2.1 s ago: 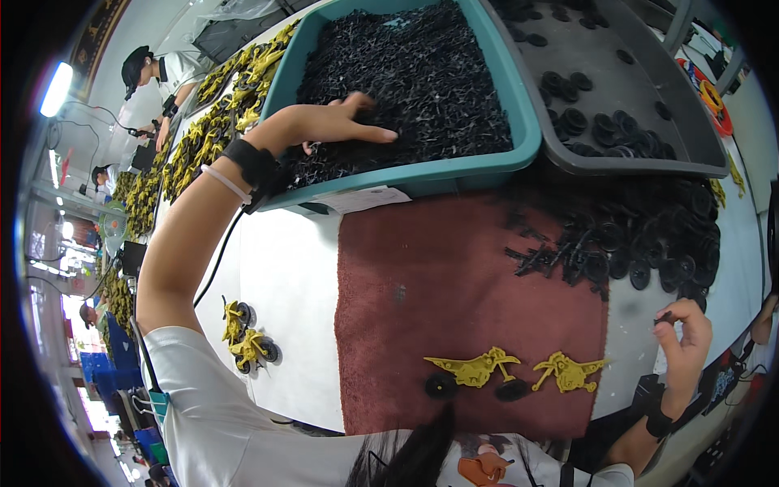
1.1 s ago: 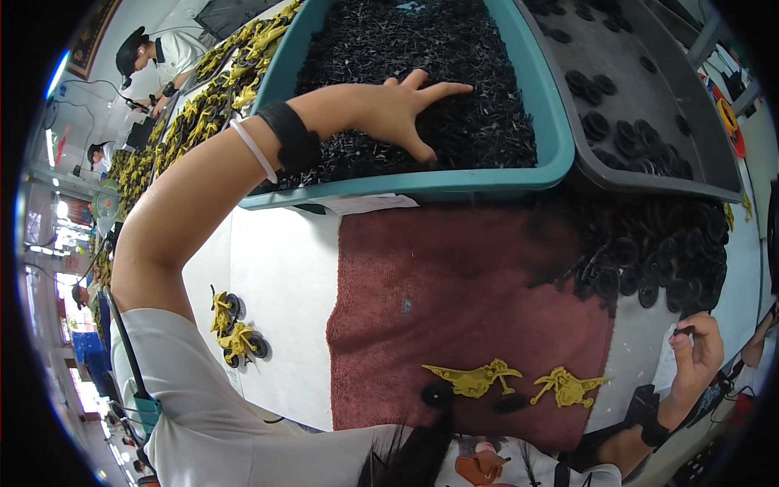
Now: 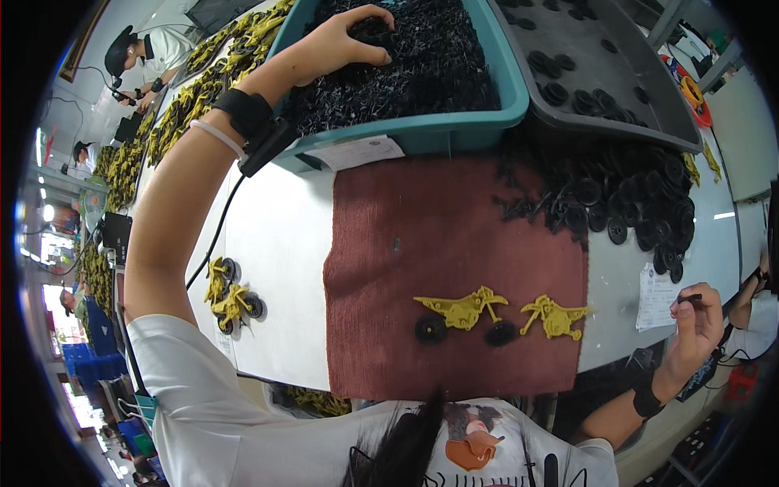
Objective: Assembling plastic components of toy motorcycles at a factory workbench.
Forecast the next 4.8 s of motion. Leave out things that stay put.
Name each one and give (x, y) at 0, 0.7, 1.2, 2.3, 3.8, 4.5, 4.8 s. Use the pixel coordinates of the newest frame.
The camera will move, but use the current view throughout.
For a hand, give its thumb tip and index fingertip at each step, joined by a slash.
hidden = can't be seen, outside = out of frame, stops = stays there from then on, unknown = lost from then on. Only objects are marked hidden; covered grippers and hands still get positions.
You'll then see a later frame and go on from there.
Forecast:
black toy handlebar: (689, 300) (688, 329) hidden hidden hidden hidden hidden
handful of small black plastic parts: (371, 33) (327, 141) (406, 204) stops
left hand: (385, 61)/(395, 31) (362, 151)/(370, 95) (422, 226)/(434, 184) (399, 205)/(393, 163) (408, 213)/(405, 170) (415, 196)/(410, 161) (423, 192)/(423, 164)
right hand: (682, 302)/(686, 295) (678, 336)/(686, 327) (474, 178)/(486, 162) (457, 135)/(459, 127) (450, 142)/(448, 134) (454, 143)/(454, 134) unknown

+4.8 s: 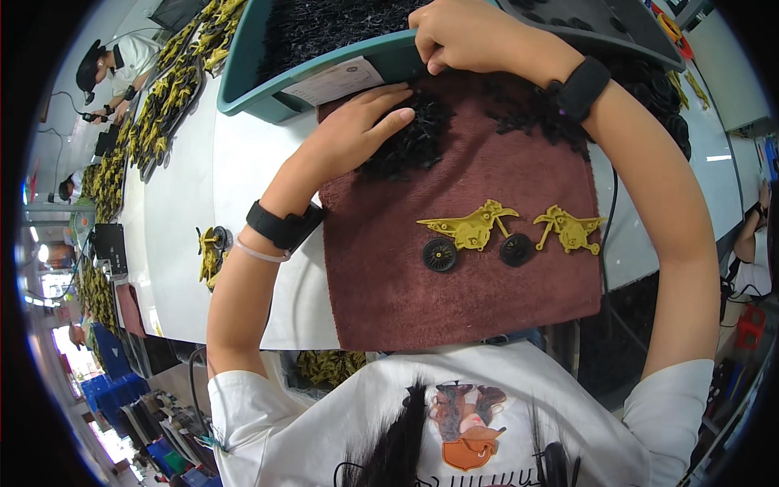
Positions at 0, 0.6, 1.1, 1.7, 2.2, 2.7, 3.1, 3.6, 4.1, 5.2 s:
black toy handlebar: hidden hidden (649, 144) (655, 150) (677, 159) (710, 198) (722, 225) (714, 253) (716, 256) (697, 205)
handful of small black plastic parts: hidden hidden hidden hidden (432, 17) outside (410, 9) (387, 59) (405, 110) hidden
left hand: (412, 114)/(408, 94) outside (418, 46)/(431, 4) (420, 45)/(439, 4) (434, 37)/outside (415, 2)/outside outside (393, 88)/(397, 53) (398, 124)/(403, 84) (344, 59)/(384, 30)

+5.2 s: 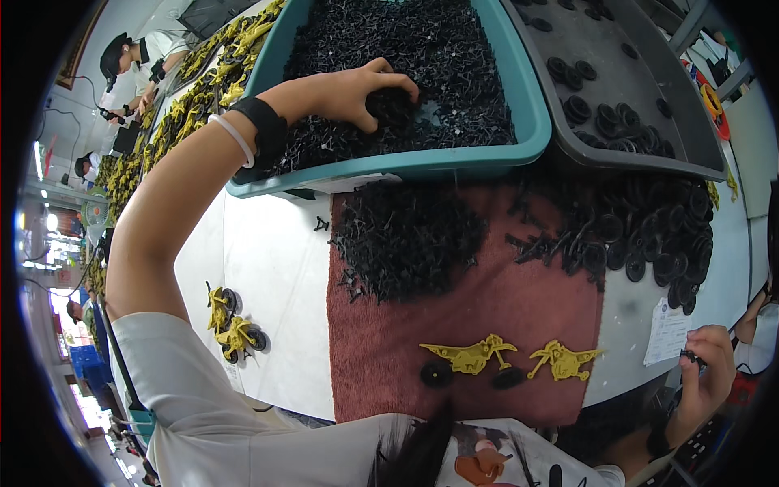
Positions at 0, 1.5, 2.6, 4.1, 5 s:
black toy handlebar: (691, 357) (688, 439) (692, 385) (688, 446) (652, 442)
handful of small black plastic parts: (389, 106) (437, 225) hidden hidden hidden
handful of small black plastic parts: hidden hidden (348, 134) (409, 209) (430, 225)
left hand: (365, 132)/(412, 100) (429, 236)/(449, 203) (339, 174)/(360, 121) (378, 235)/(437, 204) (431, 235)/(438, 191)
right hand: (683, 363)/(695, 352) (682, 444)/(696, 428) (684, 388)/(694, 379) (683, 448)/(694, 435) (640, 444)/(656, 432)

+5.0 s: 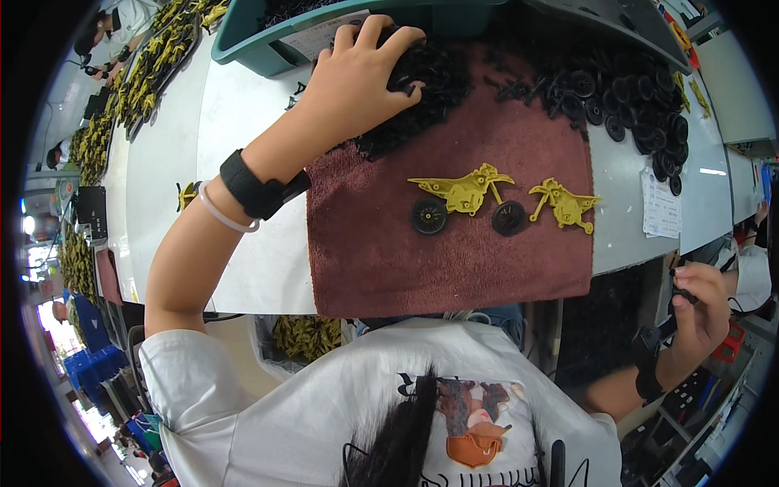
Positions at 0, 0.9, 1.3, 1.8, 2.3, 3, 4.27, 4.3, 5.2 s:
yellow motorcycle body half with axle pegs: (463, 192) (463, 192) (462, 222) (440, 243) (444, 247) (450, 250) stops
black front toy wheel: (509, 218) (509, 218) (509, 218) (490, 257) (516, 266) (490, 276) (474, 270) stops
black rear toy wheel: (428, 215) (428, 215) (421, 228) (413, 244) (404, 259) hidden hidden hidden hidden
black toy handlebar: (684, 293) (649, 273) (611, 273) (481, 289) (502, 279) (479, 283) (497, 246) (494, 238) (448, 220)
left hand: (413, 81)/(418, 38) (442, 193)/(444, 161) (432, 242)/(447, 207) (414, 270)/(421, 227) (423, 267)/(428, 231) (430, 271)/(435, 236) stops
right hand: (672, 297)/(685, 283) (640, 277)/(650, 266) (605, 275)/(612, 259) (491, 294)/(493, 282) (504, 289)/(506, 271) (488, 290)/(489, 275) (521, 248)/(524, 244) (524, 237)/(530, 236) (475, 211)/(471, 195)

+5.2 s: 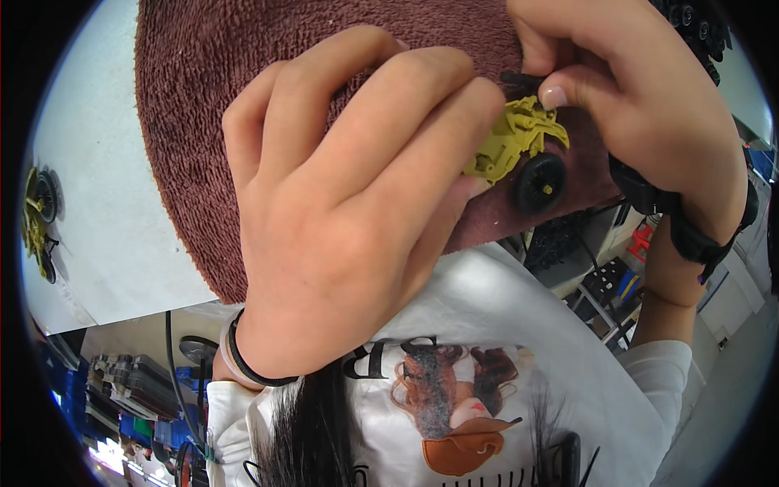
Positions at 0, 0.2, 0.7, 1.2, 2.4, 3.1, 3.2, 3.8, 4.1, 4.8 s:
yellow motorcycle body half with axle pegs: (502, 144) (486, 143) (488, 160) (488, 160) (488, 160) (488, 160) (488, 160) (488, 160) (471, 148) (469, 136)
yellow motorcycle body cover half: hidden hidden (644, 109) (636, 106) (636, 106) (617, 85) (667, 121) (496, 148) (470, 132) (470, 127)
black front toy wheel: (542, 184) (543, 186) (545, 209) (545, 209) (545, 209) (545, 209) (545, 209) (540, 208) (538, 208) hidden
black toy handlebar: (523, 83) (510, 76) (565, 116) (565, 116) (565, 116) (565, 116) (565, 116) (565, 116) (539, 88) (531, 82)
left hand: (440, 179)/(470, 106) (431, 179)/(457, 101) outside outside (456, 198)/(429, 236) (477, 225)/(428, 235) (469, 255)/(434, 253) (390, 195)/(480, 113) (389, 184)/(453, 105) (407, 185)/(435, 99)
right hand: (535, 72)/(528, 43) (526, 58)/(518, 20) (646, 150)/(657, 112) (692, 139)/(692, 114) (625, 194)/(618, 183) (612, 115)/(627, 51) (656, 156)/(675, 104) (554, 188)/(599, 131) (527, 154)/(551, 126) (516, 157)/(540, 133)

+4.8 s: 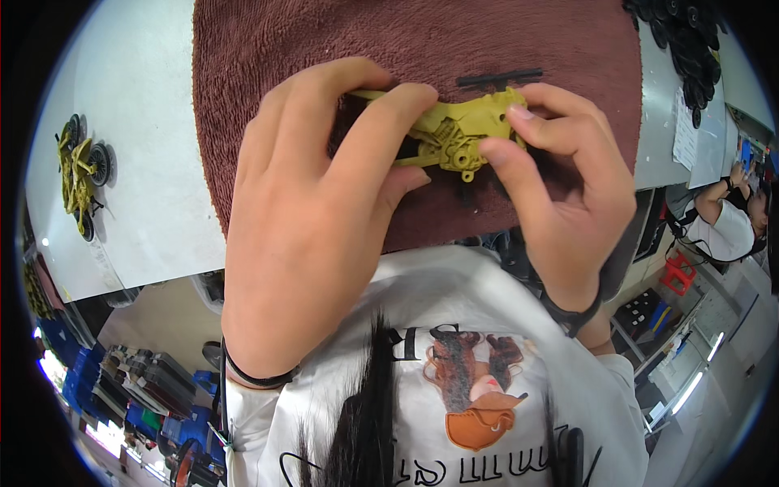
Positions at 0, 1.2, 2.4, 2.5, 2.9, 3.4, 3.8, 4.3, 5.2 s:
yellow motorcycle body half with axle pegs: (458, 134) (545, 142) (486, 235) (448, 221) (106, 208) (86, 216) stops
yellow motorcycle body cover half: (463, 129) (536, 144) (471, 244) (436, 235) (105, 206) (86, 212) stops
black front toy wheel: hidden (523, 215) hidden hidden (142, 212) (102, 197) stops
black rear toy wheel: hidden (424, 98) (439, 171) (397, 137) (96, 247) stops
black toy handlebar: (499, 78) (606, 135) hidden hidden (129, 150) hidden hidden hidden hidden
small black toy kickstand: hidden (476, 196) hidden hidden (123, 242) (116, 239) (110, 237) (104, 235) (104, 235)
left hand: (398, 170)/(411, 96) (490, 268)/(454, 139) (476, 288)/(465, 165) (429, 266)/(408, 146) (107, 209)/(94, 214) unknown
right hand: (504, 153)/(518, 125) (588, 198)/(573, 113) (456, 333)/(505, 81) (467, 363)/(522, 63) (507, 209)/(515, 119) (665, 177)/(677, 135) (667, 175)/(671, 136) (475, 326)/(453, 294) (364, 317)/(344, 293)

